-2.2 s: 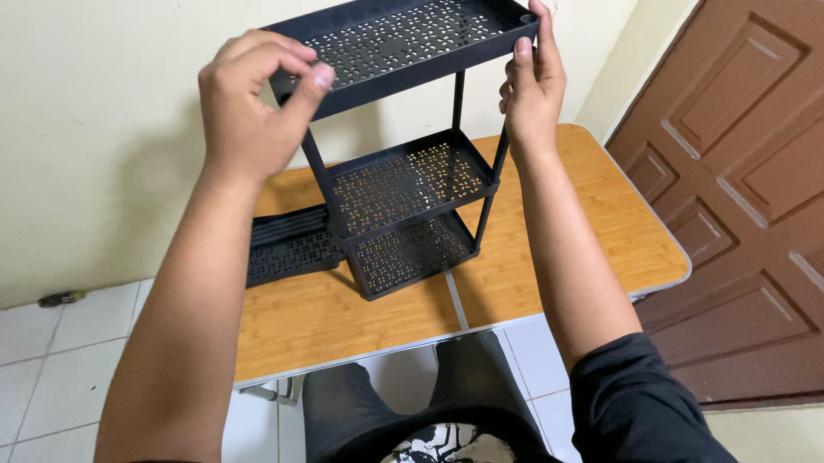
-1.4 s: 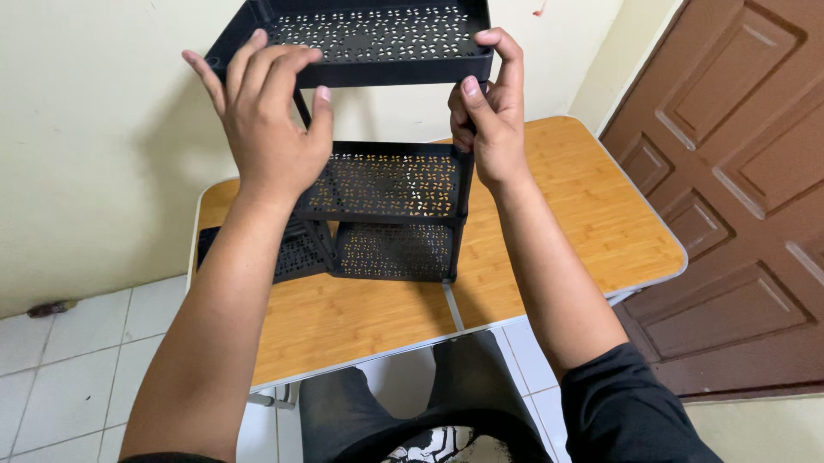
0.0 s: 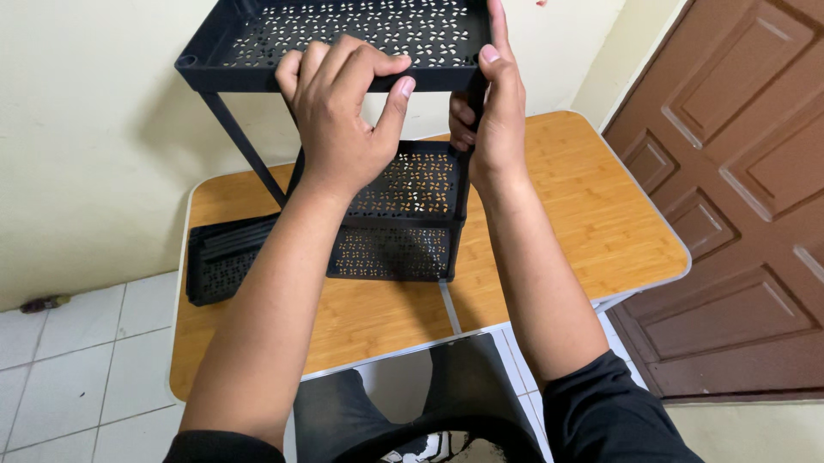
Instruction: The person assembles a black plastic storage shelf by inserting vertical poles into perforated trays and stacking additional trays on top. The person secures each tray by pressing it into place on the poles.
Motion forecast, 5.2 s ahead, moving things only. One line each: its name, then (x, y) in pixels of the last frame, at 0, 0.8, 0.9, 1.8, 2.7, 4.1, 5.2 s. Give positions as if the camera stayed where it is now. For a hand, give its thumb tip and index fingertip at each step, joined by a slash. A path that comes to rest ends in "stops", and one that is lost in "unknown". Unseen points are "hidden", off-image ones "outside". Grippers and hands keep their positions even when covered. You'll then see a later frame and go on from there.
left hand: (410, 78)/(403, 70) (413, 78)/(403, 68) (412, 76)/(404, 70) (413, 82)/(403, 74) (417, 82)/(407, 74) (391, 88)/(350, 93) (380, 114)/(388, 82)
right hand: (490, 53)/outside (494, 51)/outside (494, 52)/outside (500, 50)/(470, 48) (506, 61)/outside (520, 14)/(490, 1) (471, 74)/(483, 39)

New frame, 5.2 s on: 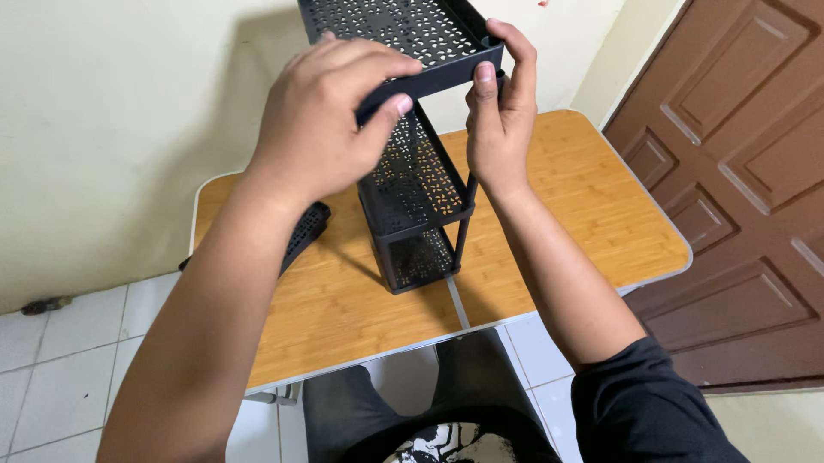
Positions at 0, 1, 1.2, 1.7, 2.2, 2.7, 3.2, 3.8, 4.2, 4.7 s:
black plastic tiered shelf: (409, 161) (410, 162) (408, 164) (406, 161) (397, 156) (396, 151) (386, 147) (392, 150) (401, 163) (398, 160)
left hand: (397, 104)/(405, 73) (417, 93)/(408, 74) (419, 94)/(409, 75) (397, 90)/(397, 80) (328, 76)/(333, 92) (324, 81)/(333, 85) (316, 89)/(317, 100) (319, 86)/(322, 101) (332, 90)/(333, 95) (326, 81)/(323, 97)
right hand: (482, 67)/(494, 34) (478, 90)/(476, 39) (476, 89)/(476, 40) (498, 78)/(478, 49) (481, 57)/(457, 53) (490, 53)/(461, 80) (487, 57)/(461, 84) (495, 50)/(459, 81) (493, 56)/(462, 76) (491, 53)/(469, 71)

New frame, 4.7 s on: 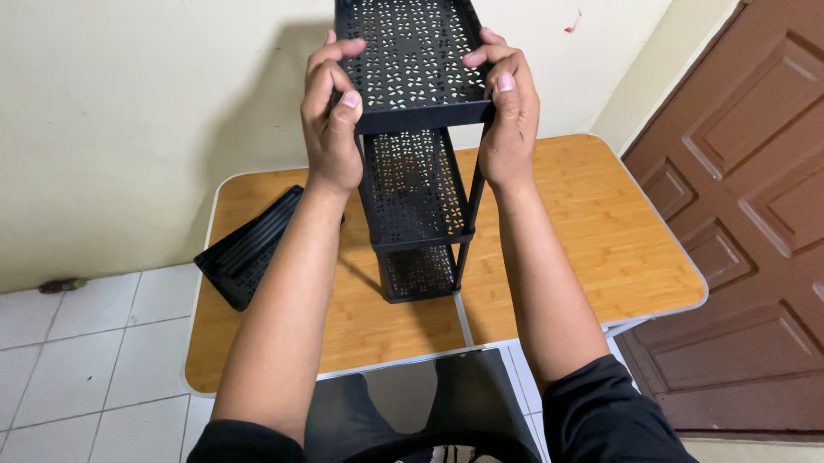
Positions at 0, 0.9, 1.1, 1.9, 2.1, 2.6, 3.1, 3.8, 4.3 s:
black plastic tiered shelf: (412, 170) (411, 160) (410, 161) (410, 167) (410, 171) (426, 182) (446, 184) (414, 179) (407, 171)
left hand: (350, 91)/(345, 105) (347, 94)/(347, 108) (346, 94)/(347, 108) (346, 89)/(346, 109) (353, 89)/(358, 106) (424, 139)/(423, 101) (470, 129)/(481, 88) (305, 106)/(320, 104) (322, 119)/(323, 120)
right hand: (509, 74)/(487, 90) (502, 74)/(485, 92) (502, 73)/(485, 92) (511, 71)/(477, 85) (515, 69)/(479, 82) (562, 51)/(547, 52) (526, 75)/(545, 51) (547, 49)/(551, 12) (557, 30)/(523, 31)

